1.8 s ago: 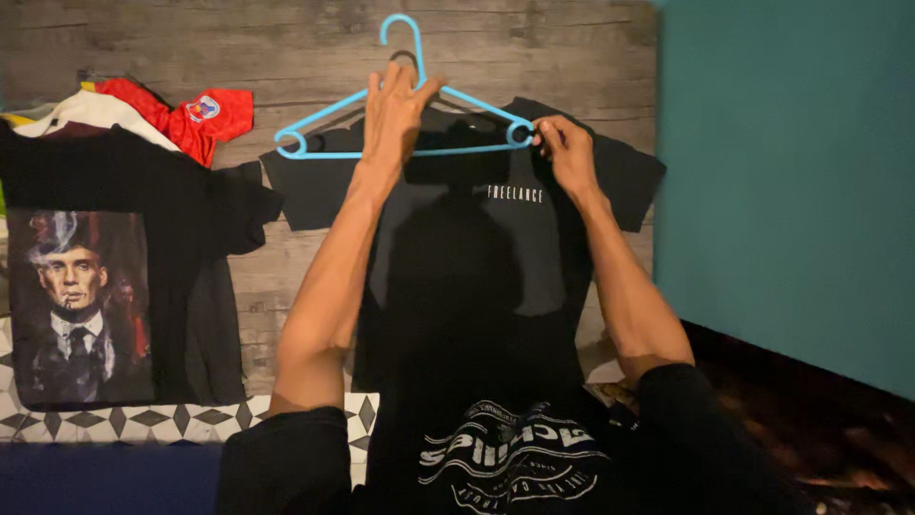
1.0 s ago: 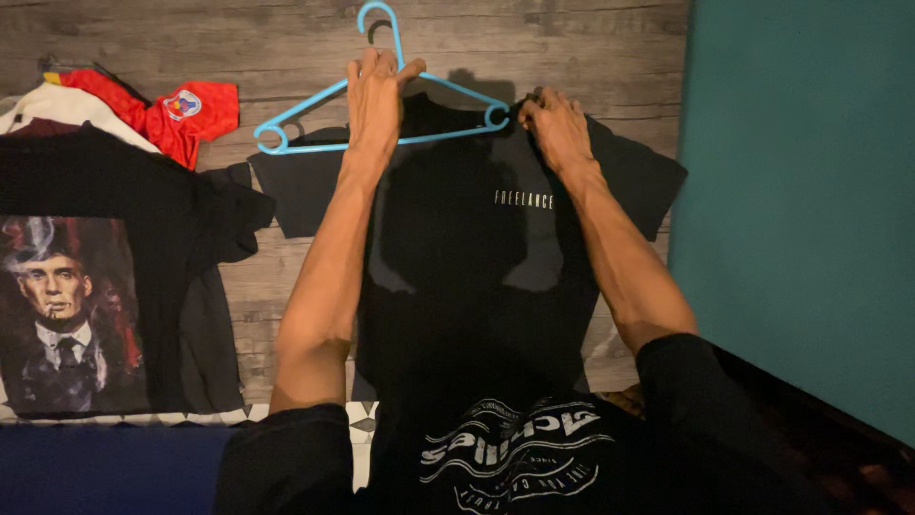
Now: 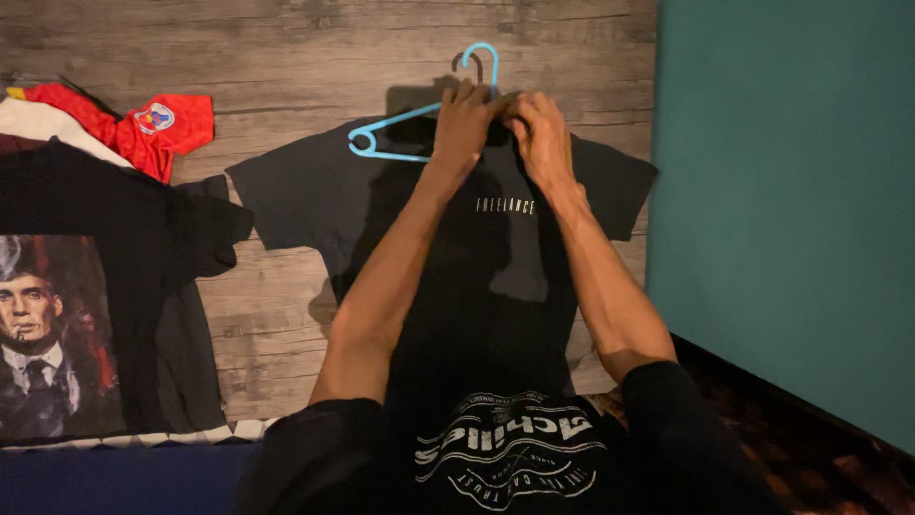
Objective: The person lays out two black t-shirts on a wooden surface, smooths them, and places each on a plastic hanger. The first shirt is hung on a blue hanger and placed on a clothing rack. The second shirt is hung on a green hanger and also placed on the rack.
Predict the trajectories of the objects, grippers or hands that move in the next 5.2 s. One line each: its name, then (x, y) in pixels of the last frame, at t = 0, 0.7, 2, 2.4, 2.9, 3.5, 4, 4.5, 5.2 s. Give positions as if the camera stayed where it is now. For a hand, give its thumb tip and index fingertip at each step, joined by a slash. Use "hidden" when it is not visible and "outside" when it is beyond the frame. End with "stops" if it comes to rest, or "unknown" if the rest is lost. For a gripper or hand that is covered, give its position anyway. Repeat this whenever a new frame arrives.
light blue plastic hanger: (460, 114) (486, 110) (499, 127) (508, 109) (495, 106) (499, 108) (481, 95) (478, 93) (469, 94)
left hand: (493, 110)/(513, 90) (420, 119)/(419, 106) (404, 133)/(420, 126) (381, 125)/(396, 115) (402, 128)/(406, 104) (399, 101)/(398, 96) (409, 87)/(409, 82) (410, 98)/(406, 98) (395, 102)/(394, 102)
right hand: (512, 122)/(510, 115) (514, 116)/(515, 96) (479, 120)/(467, 113) (492, 102)/(482, 93) (479, 108)/(464, 99) (482, 104)/(461, 98) (449, 94)/(429, 80) (444, 88)/(438, 72) (532, 112)/(534, 98)

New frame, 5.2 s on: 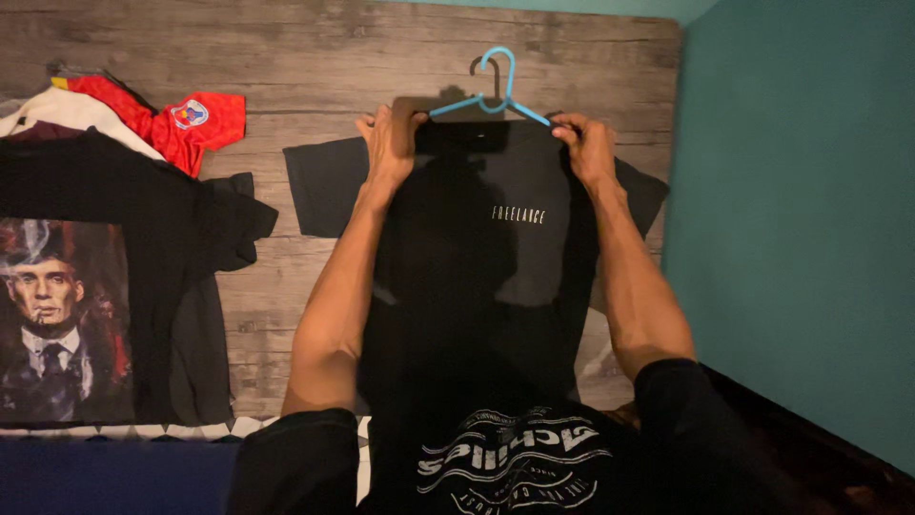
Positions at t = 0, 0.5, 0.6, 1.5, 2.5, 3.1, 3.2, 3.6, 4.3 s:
light blue plastic hanger: (493, 109) (499, 111) (496, 111) (548, 183) (614, 347) outside outside outside outside
black t-shirt with FREELANCE lettering: (479, 257) (475, 262) (478, 266) (494, 336) (482, 439) outside outside outside outside
left hand: (421, 113)/(420, 113) (432, 114)/(433, 113) (438, 115)/(437, 111) (450, 195)/(445, 177) (341, 333)/(329, 296) (379, 509)/(382, 480) outside outside outside
right hand: (553, 129)/(556, 116) (521, 111)/(524, 101) (522, 107)/(525, 100) (583, 185)/(587, 175) (660, 366)/(669, 354) outside outside outside outside

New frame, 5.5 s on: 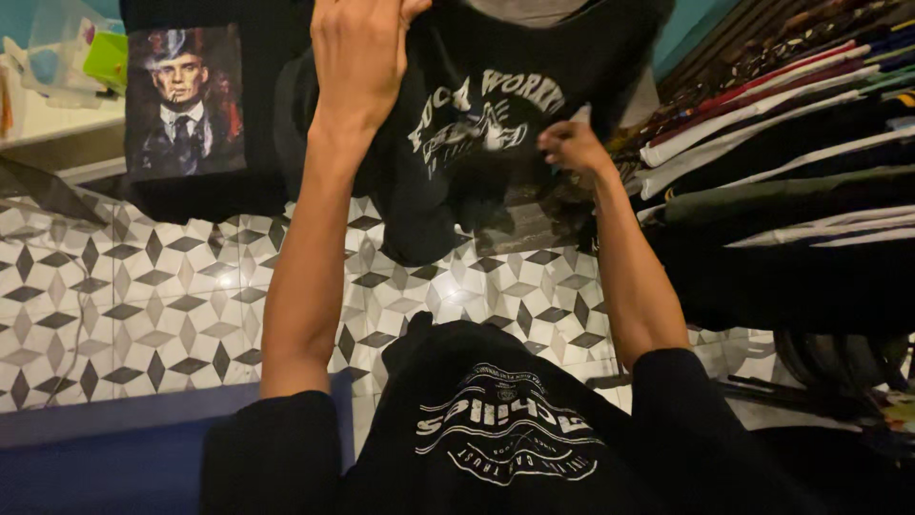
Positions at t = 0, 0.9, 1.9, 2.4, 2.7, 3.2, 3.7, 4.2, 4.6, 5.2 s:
light blue plastic hanger: hidden hidden (557, 2) (618, 15) hidden hidden hidden hidden hidden (675, 132)
black t-shirt with FREELANCE lettering: (486, 122) (489, 91) (526, 115) (539, 124) (557, 130) (584, 123) (566, 133) (550, 143) (556, 148) (610, 189)
left hand: (418, 0)/(401, 1) outside (484, 20)/(477, 19) (449, 55)/(444, 31) (404, 68)/(394, 65) (520, 164)/(538, 131) (527, 150)/(535, 130) (484, 100)/(487, 98) (507, 105)/(504, 96) (620, 101)/(636, 75)
right hand: (542, 137)/(538, 135) (602, 42)/(601, 34) (578, 4)/outside (646, 0)/(650, 17) (687, 3)/(689, 31) (722, 28)/(697, 52) unknown

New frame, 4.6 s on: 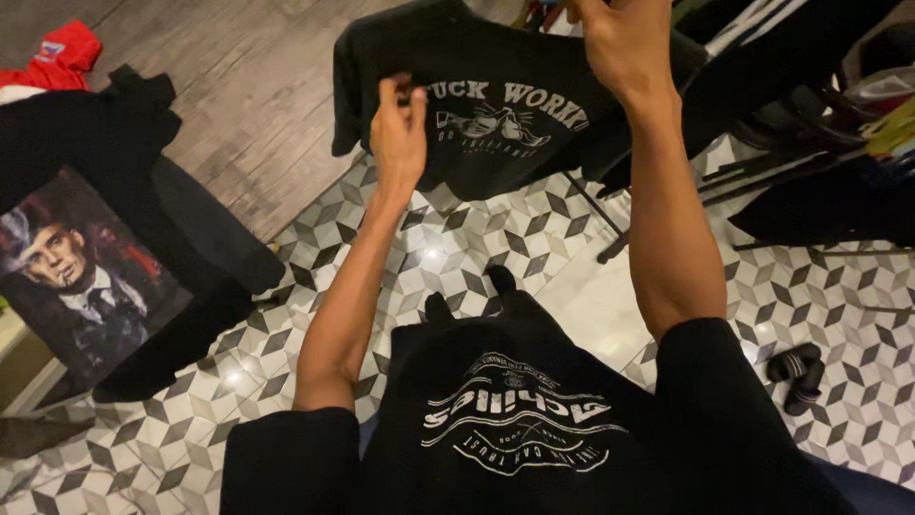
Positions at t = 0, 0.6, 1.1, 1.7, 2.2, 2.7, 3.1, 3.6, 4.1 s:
light blue plastic hanger: hidden (615, 27) (731, 86) (863, 139) outside outside outside outside outside
black t-shirt with FREELANCE lettering: (497, 107) (582, 118) (693, 140) (754, 206) (794, 203) (848, 171) (875, 117) (887, 85) (861, 61)
left hand: (418, 90)/(408, 81) (542, 30)/outside (677, 107)/(677, 97) (807, 167)/(799, 161) (870, 141)/(865, 134) outside (880, 41)/(894, 21) (801, 83)/(818, 35) (703, 158)/(719, 134)
right hand: outside/(576, 5) (631, 22)/(632, 11) (735, 84)/(736, 72) (866, 149)/(883, 141) (879, 130)/(891, 117) outside outside outside outside

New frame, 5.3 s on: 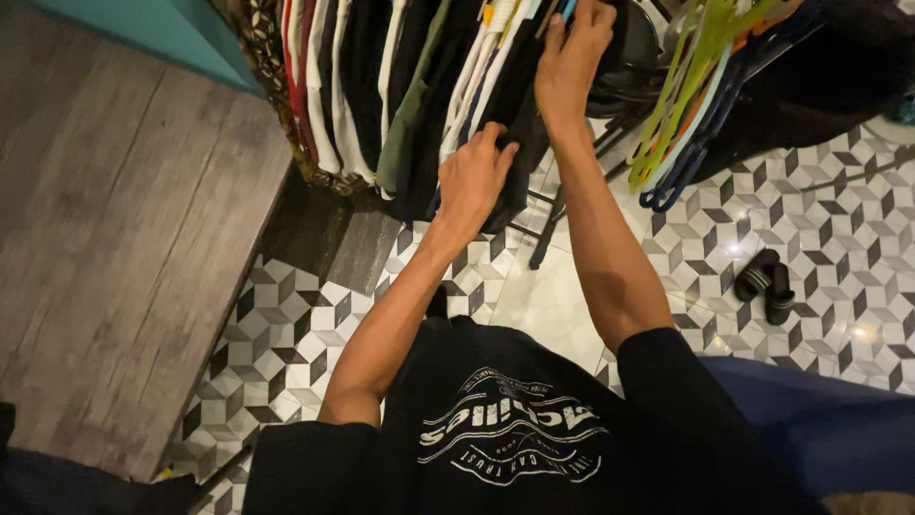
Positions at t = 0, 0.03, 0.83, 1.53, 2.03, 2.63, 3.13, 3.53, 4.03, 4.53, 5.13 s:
light blue plastic hanger: (568, 11) (567, 13) hidden hidden hidden (555, 29) hidden hidden hidden hidden hidden
black t-shirt with FREELANCE lettering: (526, 122) (525, 122) (529, 122) (522, 137) (513, 136) (514, 150) (514, 150) (514, 150) hidden hidden hidden
left hand: (514, 146)/(500, 132) (514, 146)/(500, 133) (488, 174)/(475, 163) (503, 218)/(490, 216) (413, 225)/(403, 224) (374, 271)/(369, 266) (227, 363)/(229, 360) (128, 469)/(135, 463) outside outside outside
right hand: (555, 21)/outside (552, 26)/outside (488, 206)/(502, 173) (502, 249)/(504, 242) (500, 244)/(508, 226) (400, 273)/(394, 261) (215, 371)/(211, 363) (110, 482)/(109, 478) outside outside outside

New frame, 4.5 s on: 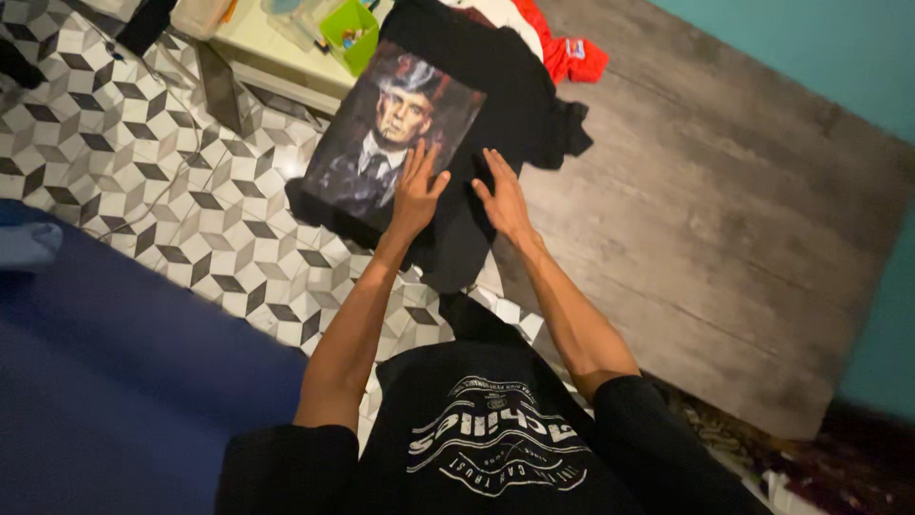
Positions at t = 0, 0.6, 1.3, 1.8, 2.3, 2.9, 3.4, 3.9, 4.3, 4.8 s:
black t-shirt with portrait print: (415, 132) (415, 132) (430, 148) (425, 141) (418, 140) (420, 145) (489, 211) (573, 293) (645, 336) (697, 338)
left hand: (446, 175)/(434, 145) (442, 131)/(439, 102) (415, 4)/outside outside outside (417, 38)/outside (497, 124)/(503, 99) (620, 232)/(618, 210) (692, 283)/(691, 257) (748, 266)/(741, 245)
right hand: (475, 184)/(487, 149) (467, 125)/(477, 93) (502, 40)/(521, 20) (509, 13)/(515, 14) (496, 17)/(511, 12) (564, 80)/(566, 82) (673, 212)/(674, 215) (786, 338)/(791, 342) (845, 404)/(850, 407) (882, 385)/(908, 374)

